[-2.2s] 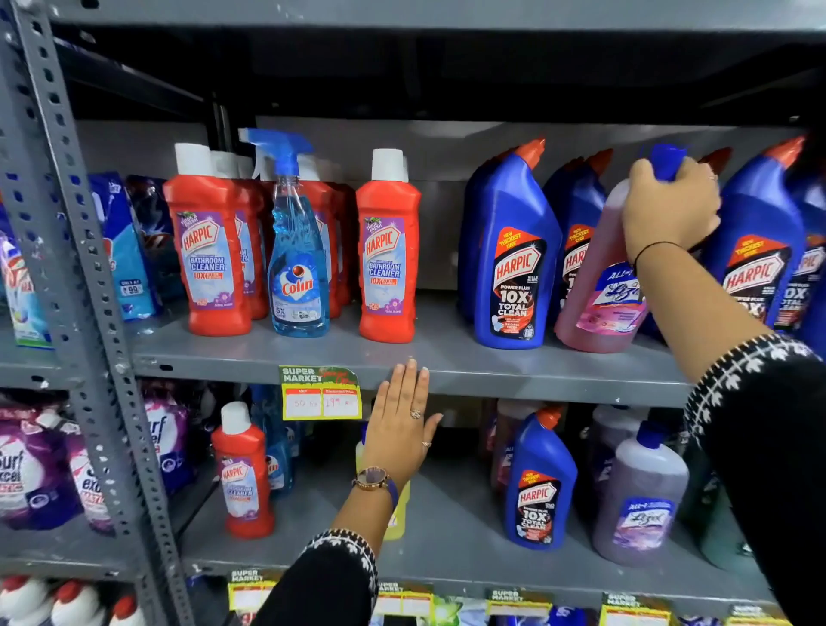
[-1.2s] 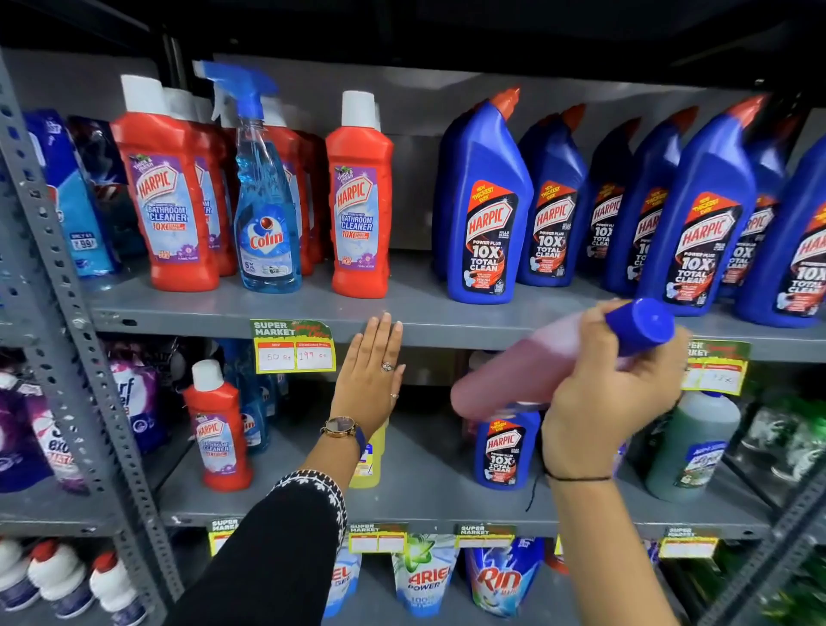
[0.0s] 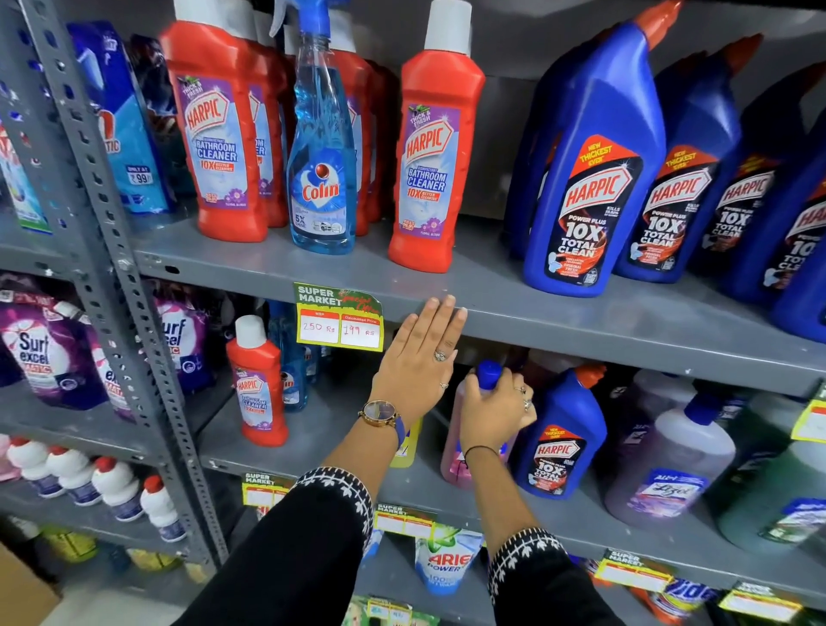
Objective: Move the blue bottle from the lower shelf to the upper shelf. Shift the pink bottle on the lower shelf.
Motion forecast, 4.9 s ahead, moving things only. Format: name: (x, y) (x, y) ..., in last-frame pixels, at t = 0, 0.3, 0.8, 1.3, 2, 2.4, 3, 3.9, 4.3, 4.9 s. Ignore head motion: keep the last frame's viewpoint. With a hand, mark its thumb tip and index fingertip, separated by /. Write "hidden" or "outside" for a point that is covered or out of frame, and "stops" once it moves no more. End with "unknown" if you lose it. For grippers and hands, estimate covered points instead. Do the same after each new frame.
blue Harpic bottle with red cap: (560, 435) (560, 435) (554, 437) (554, 438) (569, 455) (678, 420) outside (738, 196) (739, 196) (730, 204)
right hand: (473, 375)/(489, 382) (477, 366)/(495, 375) (554, 364)/(603, 375) (548, 376)/(567, 388) (583, 400)/(608, 419) (737, 327)/(752, 338) outside (712, 133)/(808, 95) (711, 146)/outside (536, 382)/(565, 366)

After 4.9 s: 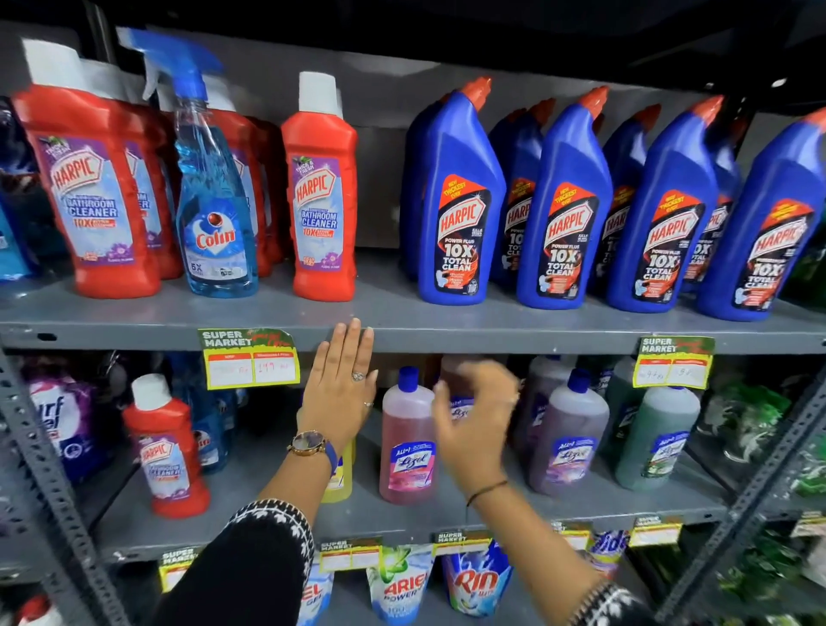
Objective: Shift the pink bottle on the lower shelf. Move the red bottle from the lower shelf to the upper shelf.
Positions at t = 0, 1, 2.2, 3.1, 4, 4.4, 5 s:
pink Lizol bottle with blue cap: (408, 439) (437, 421) (472, 433) stops
red Harpic bottle with white cap: (164, 449) (164, 449) (164, 449) (164, 449) (162, 453) (136, 445) outside
left hand: (372, 366)/(364, 322) (375, 368)/(363, 324) (367, 379)/(357, 320) (93, 368)/(51, 314) (86, 367)/(36, 319) (78, 361)/(45, 315) (96, 368)/(113, 342)
right hand: (440, 380)/(460, 362) (414, 393)/(453, 369) (452, 414)/(486, 383) (230, 441)/(256, 405) (140, 464)/(176, 436) (111, 465)/(141, 431) outside

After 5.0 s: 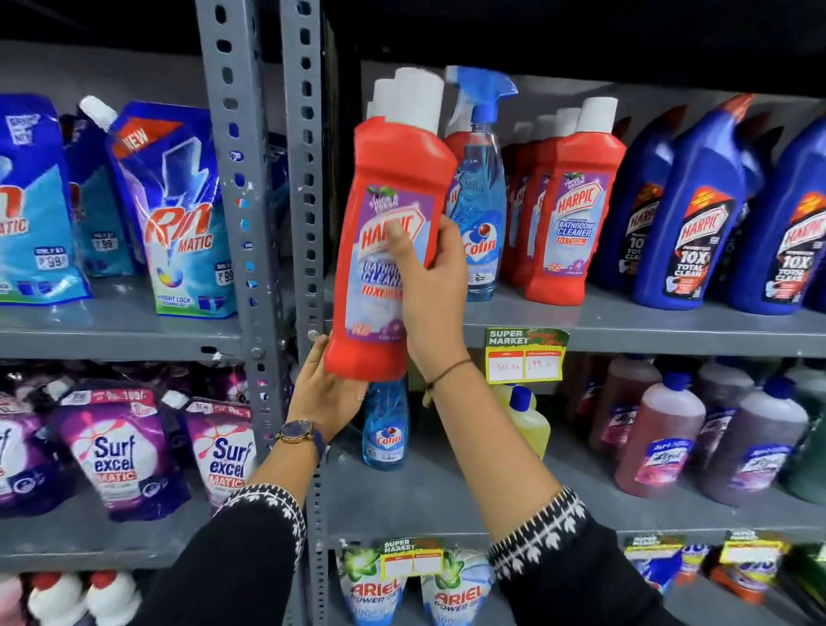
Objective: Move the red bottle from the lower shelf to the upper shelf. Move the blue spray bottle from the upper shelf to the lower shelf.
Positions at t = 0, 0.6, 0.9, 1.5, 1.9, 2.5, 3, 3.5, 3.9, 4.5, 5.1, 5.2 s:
red Harpic bottle with white cap: (390, 239) (391, 201) stops
blue Colin spray bottle: (479, 196) (479, 196) (479, 196) (478, 191) (486, 185) (491, 250) (407, 416) (383, 413) (380, 407) (372, 403) (371, 417) (371, 417)
left hand: (370, 364)/(357, 342) (365, 363)/(362, 319) stops
right hand: (388, 228)/(407, 222) (393, 181)/(407, 177) (393, 183)/(401, 183) (439, 179)/(530, 176) (441, 209)/(516, 194) (417, 285)/(519, 263) (371, 428)/(441, 406) (362, 438)/(413, 419) (363, 439)/(419, 424) (353, 443)/(410, 428) (389, 441)/(426, 414) (397, 419)/(423, 390)

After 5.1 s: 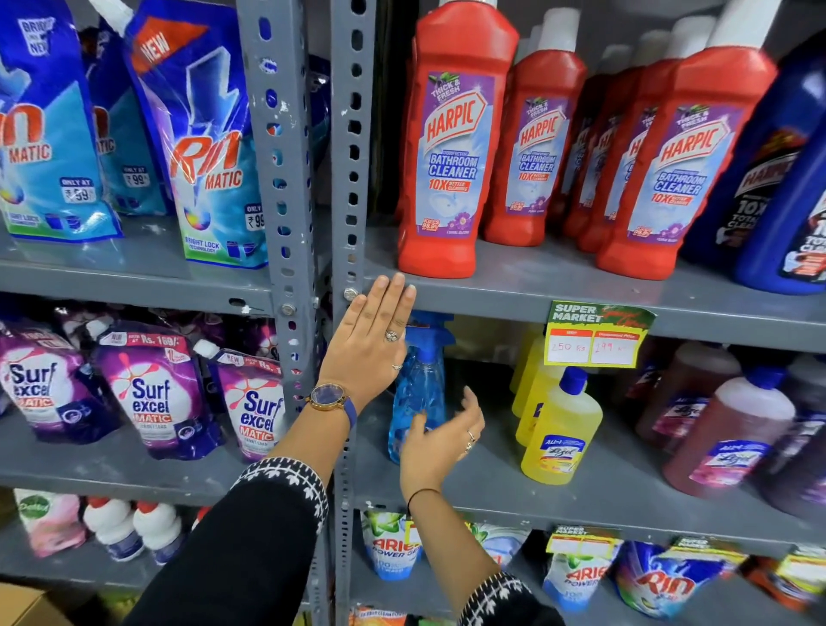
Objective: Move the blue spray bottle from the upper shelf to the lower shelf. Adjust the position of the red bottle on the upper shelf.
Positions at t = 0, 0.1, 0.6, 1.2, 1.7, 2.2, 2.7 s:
red Harpic bottle with white cap: (453, 132) (453, 132) (453, 132) (544, 92) (564, 128) (546, 139) (549, 139)
right hand: (423, 413)/(466, 388) (435, 393)/(467, 364) (377, 216)/(491, 162) (448, 183)/(559, 136) (506, 221)/(598, 153) (501, 229)/(587, 159) (500, 225)/(589, 160)

